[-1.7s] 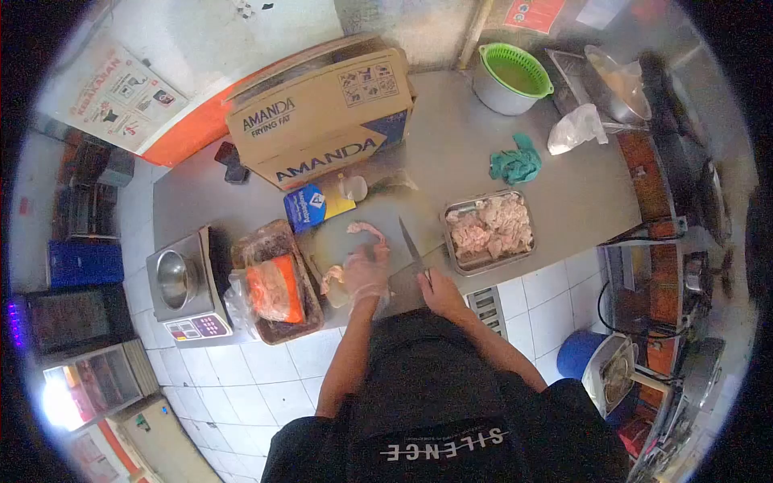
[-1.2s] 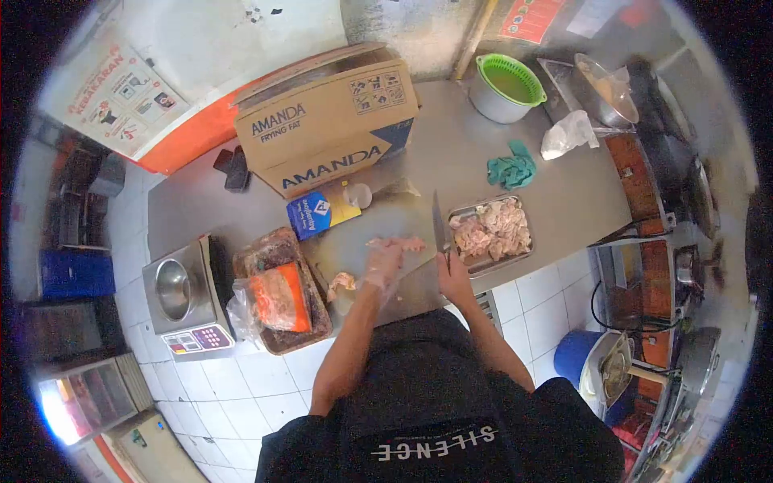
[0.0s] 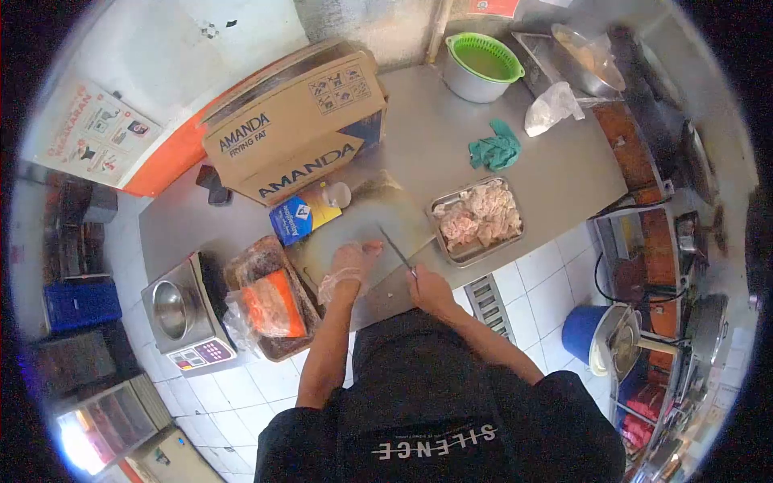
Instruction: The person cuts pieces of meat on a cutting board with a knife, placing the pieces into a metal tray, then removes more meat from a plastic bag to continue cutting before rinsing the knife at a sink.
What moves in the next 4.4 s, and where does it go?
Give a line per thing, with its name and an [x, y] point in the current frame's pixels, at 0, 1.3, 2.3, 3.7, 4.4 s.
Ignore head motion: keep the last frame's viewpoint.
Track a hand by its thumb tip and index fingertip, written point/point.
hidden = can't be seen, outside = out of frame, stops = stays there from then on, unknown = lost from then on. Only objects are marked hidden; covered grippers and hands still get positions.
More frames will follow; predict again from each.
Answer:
strip of raw meat: [373, 246] [384, 238] [376, 241] [388, 240] [390, 235]
left hand: [379, 250]/[374, 247] [364, 253]/[356, 251] [382, 253]/[381, 248] [360, 276]/[354, 275] [383, 259]/[382, 252]
right hand: [409, 275]/[420, 273] [404, 269]/[413, 263] [401, 269]/[406, 263] [418, 270]/[427, 269] [399, 274]/[405, 266]

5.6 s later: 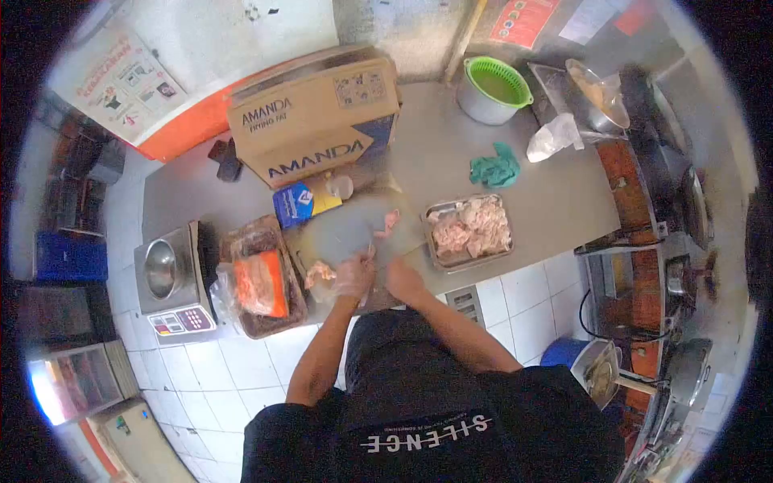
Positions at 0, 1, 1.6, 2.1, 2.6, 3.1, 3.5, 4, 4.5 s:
kitchen knife: [386, 250] [438, 273] [466, 272] [495, 253] [426, 250] [418, 242] [399, 244] [392, 244] [398, 240]
strip of raw meat: [385, 229] [435, 220] hidden hidden hidden hidden hidden hidden hidden
pale piece of raw meat: [319, 273] [319, 273] [319, 273] [319, 273] [330, 272] [386, 240] [382, 249] [371, 248] [375, 244]
left hand: [369, 258]/[363, 259] [417, 228]/[411, 215] [392, 244]/[389, 239] [440, 252]/[436, 237] [331, 271]/[321, 270] [384, 240]/[382, 239] [373, 260]/[367, 260] [353, 264]/[345, 265] [357, 259]/[352, 258]
right hand: [389, 272]/[392, 268] [442, 295]/[449, 297] [466, 295]/[471, 300] [490, 276]/[489, 281] [421, 264]/[427, 262] [413, 257]/[420, 255] [406, 264]/[415, 264] stops

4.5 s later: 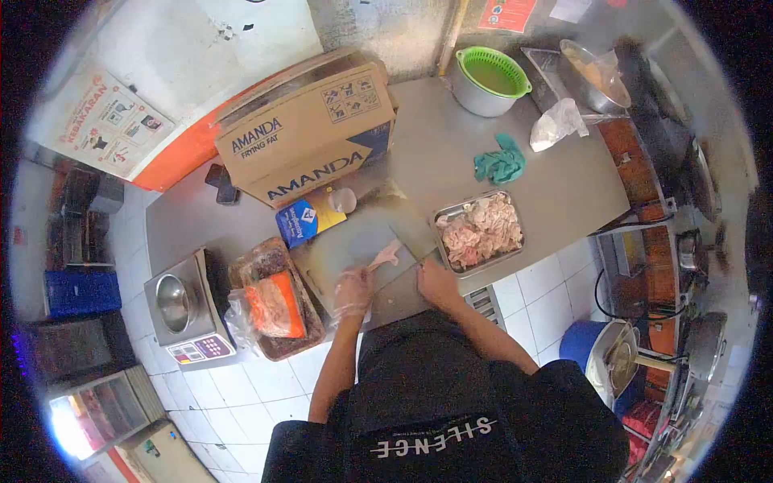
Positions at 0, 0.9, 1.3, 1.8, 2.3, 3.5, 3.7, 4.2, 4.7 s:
kitchen knife: [408, 250] [394, 274] [380, 249] [397, 279] [381, 255] [397, 274] [395, 269] [383, 284] [381, 288]
left hand: [368, 274]/[364, 273] [384, 262]/[382, 256] [385, 263]/[389, 250] [384, 263]/[383, 257] [386, 268]/[382, 265] [385, 262]/[384, 259] [387, 266]/[384, 262] [362, 285]/[358, 283] [370, 282]/[368, 279]
right hand: [417, 270]/[426, 270] [401, 288]/[409, 287] [391, 273]/[398, 269] [401, 289]/[407, 285] [389, 279]/[398, 272] [403, 291]/[413, 287] [399, 283]/[408, 281] [389, 302]/[401, 297] [387, 301]/[397, 301]

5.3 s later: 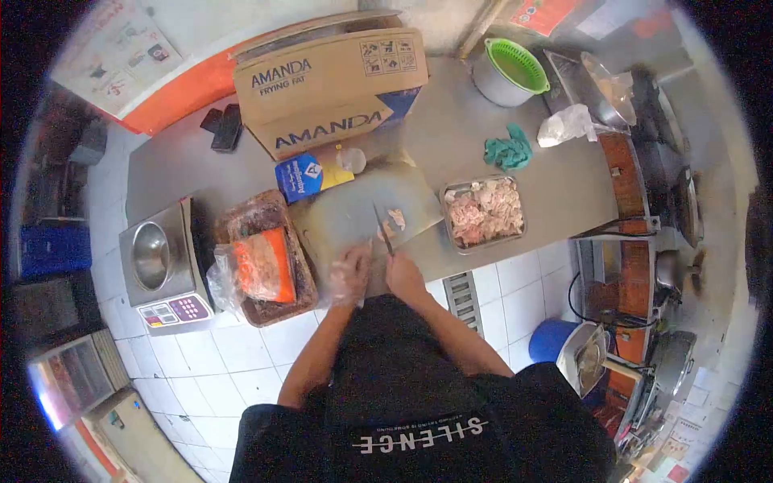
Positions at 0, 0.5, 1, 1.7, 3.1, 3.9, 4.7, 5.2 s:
kitchen knife: [385, 234] [387, 245] [447, 257] [506, 247] [460, 235] [451, 222] [471, 234] [413, 231]
long pink piece of raw meat: hidden hidden hidden hidden hidden [163, 302] [353, 218] [350, 207]
orange and clear plastic meat bag: [258, 267] [258, 267] [258, 267] [258, 267] [243, 276] stops
left hand: [367, 256]/[361, 248] [371, 262]/[360, 252] [399, 235]/[393, 224] [384, 256]/[377, 234] [228, 272]/[221, 266] [145, 287]/[152, 283] [330, 242]/[323, 239] [366, 226]/[360, 206]
right hand: [386, 256]/[395, 259] [393, 268]/[401, 268] [440, 278]/[444, 281] [499, 249]/[490, 259] [450, 247]/[442, 258] [440, 237]/[432, 248] [457, 251]/[449, 261] [416, 250]/[425, 244]

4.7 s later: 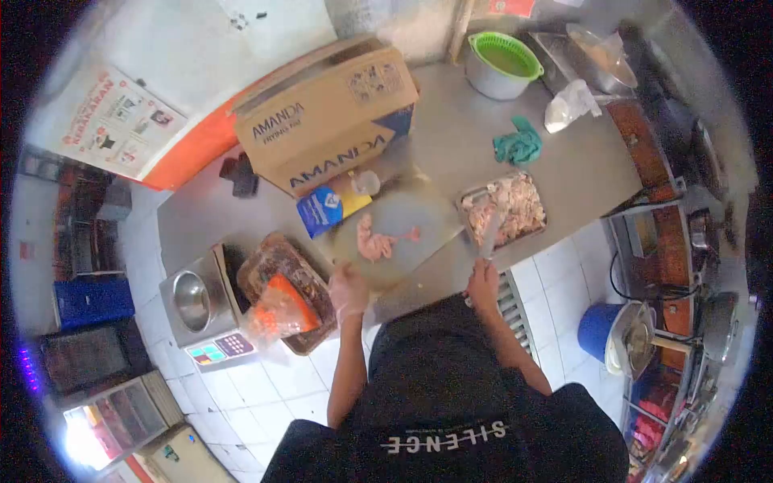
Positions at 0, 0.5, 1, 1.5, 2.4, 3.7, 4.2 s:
kitchen knife: [490, 238] [435, 244] [427, 243] [424, 234] [429, 253] [410, 257] [422, 237]
left hand: [356, 268]/[349, 265] [389, 246]/[380, 228] [401, 231]/[401, 224] [402, 238]/[403, 229] [408, 260]/[408, 248] [409, 259]/[403, 253] [405, 253]/[393, 254]
right hand: [479, 258]/[473, 267] [441, 262]/[449, 255] [435, 259]/[439, 259] [429, 251]/[429, 242] [435, 268]/[444, 265] [420, 277]/[426, 272] [429, 261]/[438, 258]

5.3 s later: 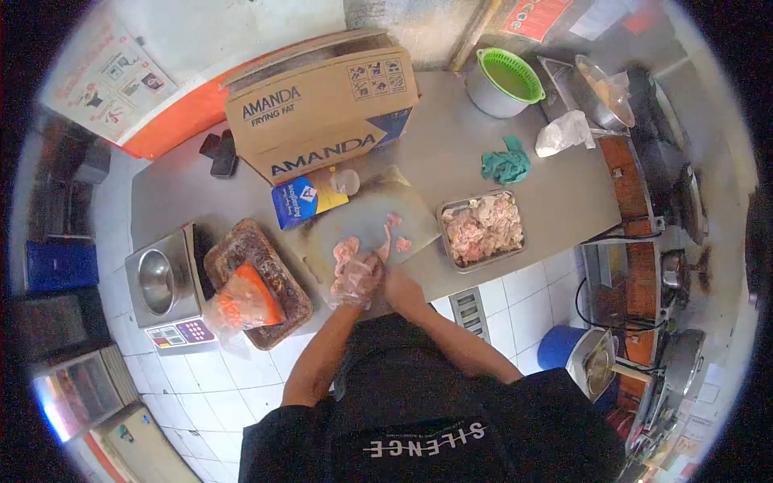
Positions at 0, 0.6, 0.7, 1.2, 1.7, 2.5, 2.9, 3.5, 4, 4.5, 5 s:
kitchen knife: [382, 264] [391, 270] [386, 268] [432, 273] [491, 247] [527, 222] stops
left hand: [378, 267]/[376, 265] [375, 266]/[369, 260] [379, 269]/[372, 263] [404, 248]/[386, 230] [401, 219]/[403, 203] [400, 232]/[397, 228] [423, 232]/[416, 230] [491, 237]/[481, 229] [476, 245]/[468, 238] [493, 226]/[483, 213] [497, 234]/[496, 203]
right hand: [390, 281]/[395, 277] [398, 288]/[402, 285] [394, 283]/[399, 281] [433, 296]/[436, 296] [487, 273]/[487, 275] [524, 242]/[522, 244] stops

